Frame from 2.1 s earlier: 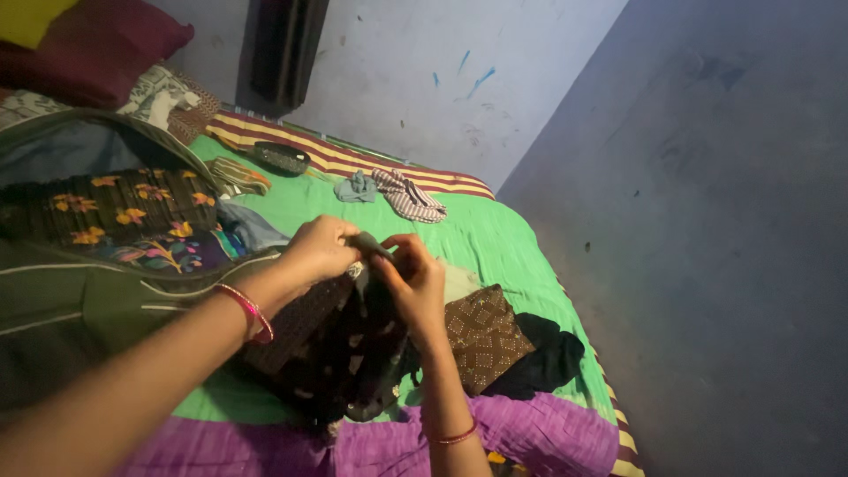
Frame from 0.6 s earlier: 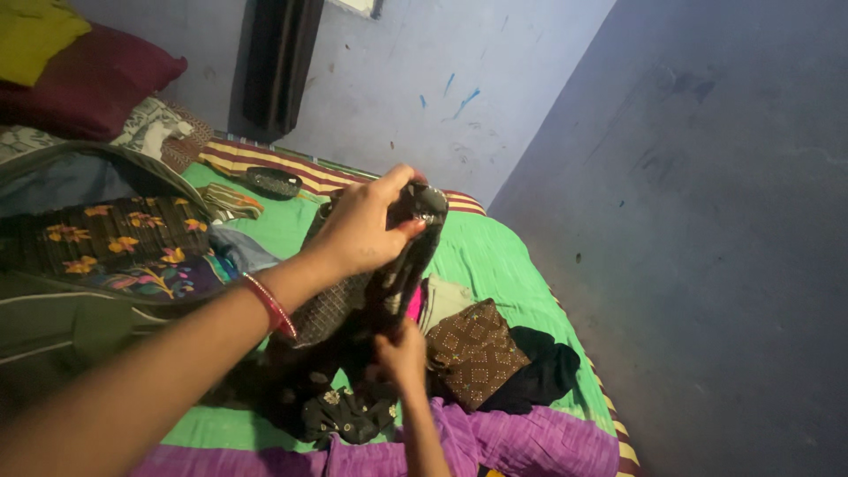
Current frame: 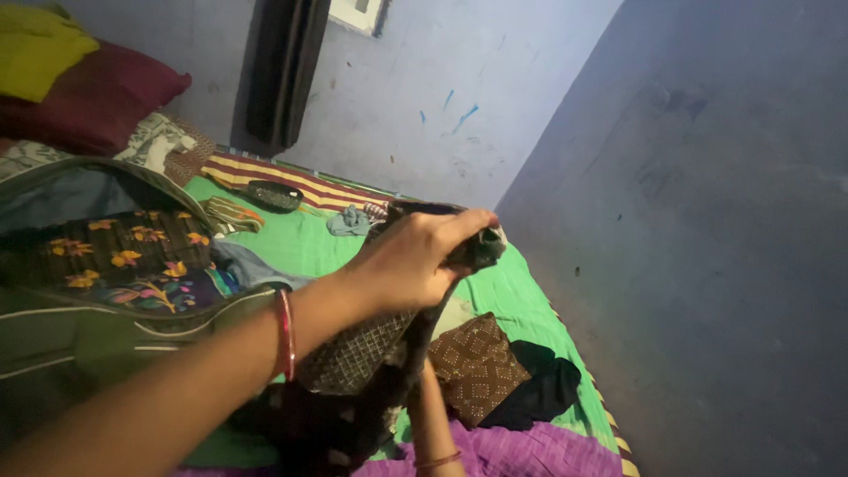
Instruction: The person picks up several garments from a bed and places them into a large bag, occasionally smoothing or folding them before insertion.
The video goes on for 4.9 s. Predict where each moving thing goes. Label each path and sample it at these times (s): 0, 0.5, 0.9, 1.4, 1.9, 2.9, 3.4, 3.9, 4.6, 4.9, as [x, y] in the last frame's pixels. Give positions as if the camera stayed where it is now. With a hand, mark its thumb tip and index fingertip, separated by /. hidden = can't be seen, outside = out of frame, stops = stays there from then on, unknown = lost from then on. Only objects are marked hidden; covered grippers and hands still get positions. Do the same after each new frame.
dark garment with cream floral print: [364, 344] [351, 308] [348, 311] [316, 380] [351, 350] [368, 339] [347, 332] [356, 323] [391, 288] [382, 278]
left hand: [460, 261]/[495, 217] [409, 189]/[444, 138] [405, 177]/[426, 113] [383, 286]/[372, 270] [364, 322]/[356, 309] [352, 325]/[350, 273] [326, 257]/[337, 257] [310, 234]/[340, 250] [381, 257]/[385, 256] [357, 227]/[372, 251]
right hand: [395, 305]/[391, 297] [370, 336]/[365, 327] [371, 372]/[364, 365] [323, 352]/[314, 345] [348, 310]/[340, 302] [407, 278]/[395, 273] [466, 274]/[421, 297] [468, 270]/[461, 264] [391, 295]/[359, 296] [420, 279]/[388, 278]

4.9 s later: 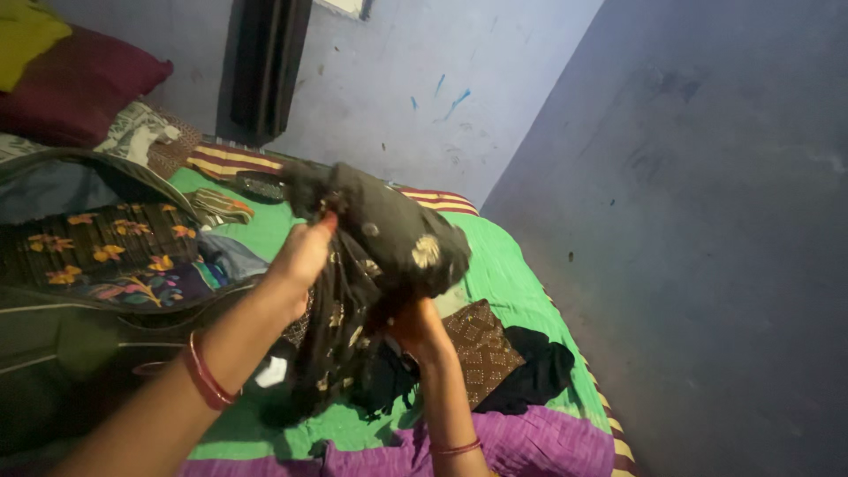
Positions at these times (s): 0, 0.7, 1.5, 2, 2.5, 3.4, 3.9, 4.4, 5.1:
dark garment with cream floral print: [368, 272] [369, 322] [372, 341] [342, 349] [336, 373] [250, 120] [98, 239] [120, 245] [119, 252]
left hand: [340, 219]/[357, 243] [322, 223]/[352, 229] [348, 301]/[341, 265] [341, 262]/[344, 265] [278, 343]/[306, 338] [66, 370]/[79, 358] [31, 382]/[30, 372] [125, 250]/[103, 220] [115, 257]/[51, 242]
right hand: [408, 271]/[376, 271] [425, 308]/[406, 312] [437, 291]/[435, 279] [426, 333]/[407, 359] [408, 353]/[363, 340] [243, 193]/[239, 170] [150, 295]/[89, 270] [137, 261]/[131, 232] [121, 248]/[129, 219]

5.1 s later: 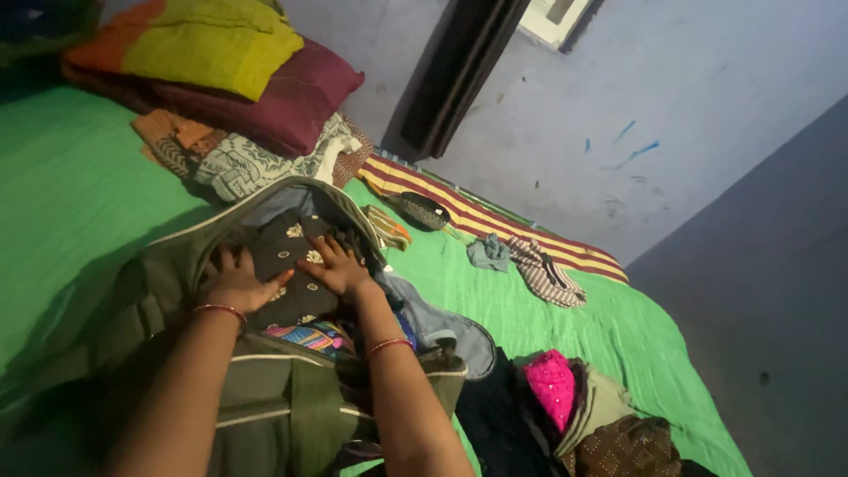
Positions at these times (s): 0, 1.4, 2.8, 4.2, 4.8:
left hand: [291, 274]/[244, 243] [244, 255]/[239, 238] [316, 276]/[300, 237] [286, 316]/[264, 250] [258, 337]/[268, 258]
right hand: [298, 267]/[309, 234] [338, 250]/[352, 234] [285, 287]/[285, 246] [302, 313]/[306, 241] [285, 327]/[303, 249]

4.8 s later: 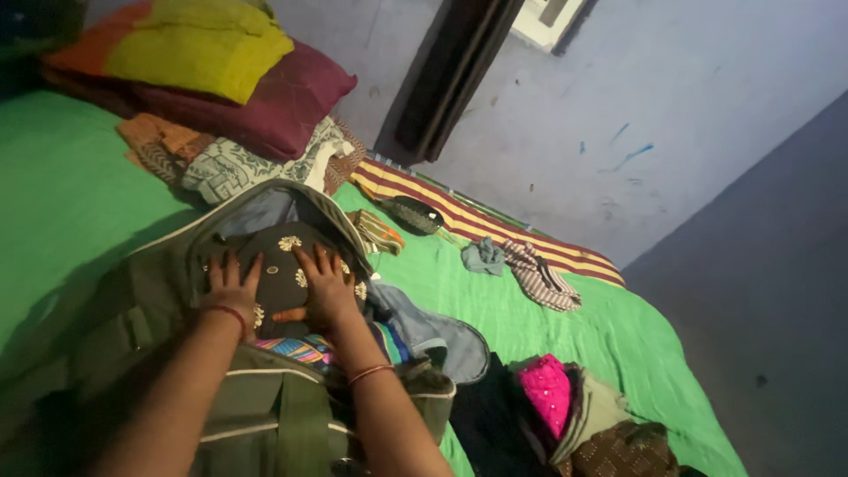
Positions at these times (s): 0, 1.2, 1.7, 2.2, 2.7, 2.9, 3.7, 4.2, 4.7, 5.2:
dark garment with cream floral print: [281, 278] [265, 249] stops
black garment with sequins: [493, 417] [493, 417] [493, 417] [493, 417] [493, 417] [485, 440] [450, 469] outside outside outside
left hand: [249, 338]/[259, 257] [392, 413]/[402, 384] outside/[449, 466] outside/[383, 462] outside/[379, 475] outside outside/[386, 467] [441, 444]/[429, 451] [440, 439]/[451, 413] [528, 452]/[490, 372]
right hand: [276, 327]/[294, 248] outside/[341, 433] outside outside/[433, 467] [444, 461]/[460, 430] [453, 447]/[466, 421] [473, 464]/[469, 434] outside/[527, 444] outside outside/[529, 469]

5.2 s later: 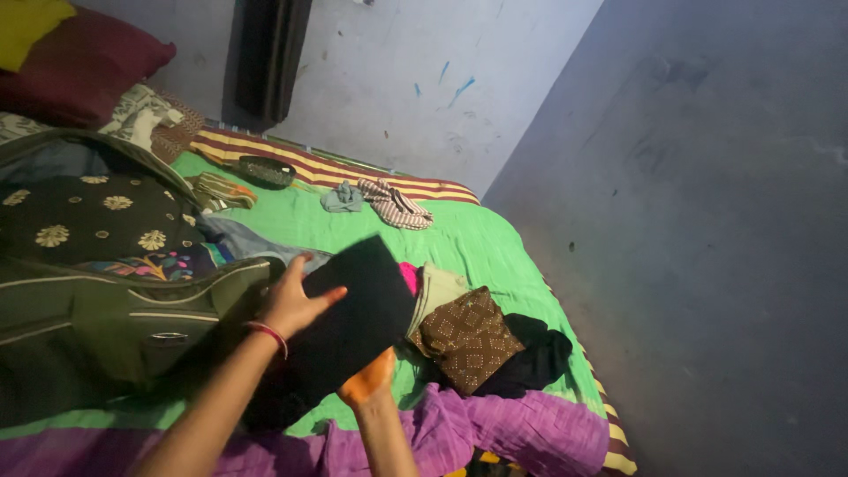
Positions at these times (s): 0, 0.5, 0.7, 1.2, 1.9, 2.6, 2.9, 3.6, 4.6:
black garment with sequins: [338, 331] [320, 343] [330, 336] [330, 358] [317, 378] [320, 309] [319, 345] [342, 323] [330, 305]
left hand: [344, 292]/[313, 251] [344, 269]/[323, 263] [345, 258]/[337, 251] [357, 259]/[349, 248] [378, 287]/[362, 286] [360, 239]/[333, 243] [355, 301]/[351, 234] [373, 256]/[380, 243] [355, 195]/[342, 182]
right hand: [383, 322]/[353, 307] [371, 327]/[335, 317] [387, 321]/[351, 308] [404, 305]/[372, 299] [383, 308]/[360, 305] [361, 286]/[358, 275] [351, 284]/[346, 272] [337, 352]/[348, 313] [378, 360]/[353, 343]

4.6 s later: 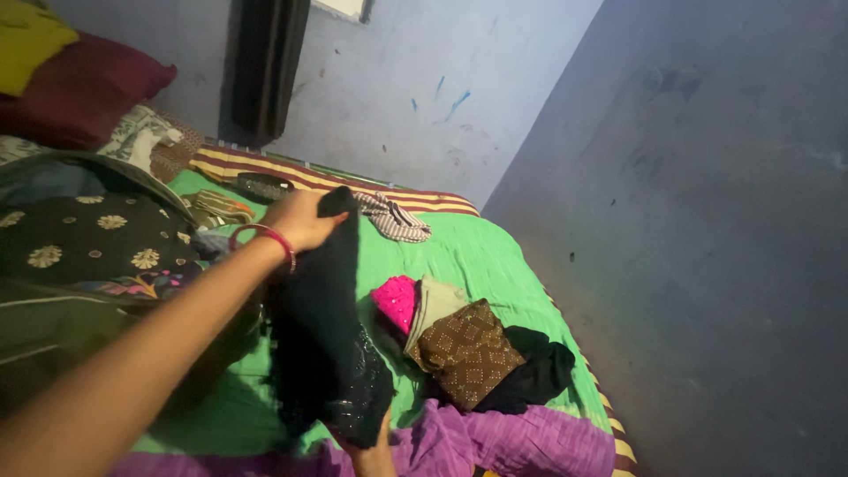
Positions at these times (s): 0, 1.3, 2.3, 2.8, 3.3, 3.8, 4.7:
black garment with sequins: [325, 325] [157, 226] [141, 236] [128, 253] [121, 265] stops
left hand: [349, 215]/[335, 202] [25, 193]/[48, 225] [23, 254]/[25, 244] [140, 280]/[86, 227] [124, 314]/[69, 245] stops
right hand: [375, 380]/[350, 362] [271, 202]/[270, 197] [44, 305]/[29, 281] [159, 227]/[161, 201] [162, 242]/[169, 224] [167, 239]/[176, 228] [144, 282]/[190, 241]

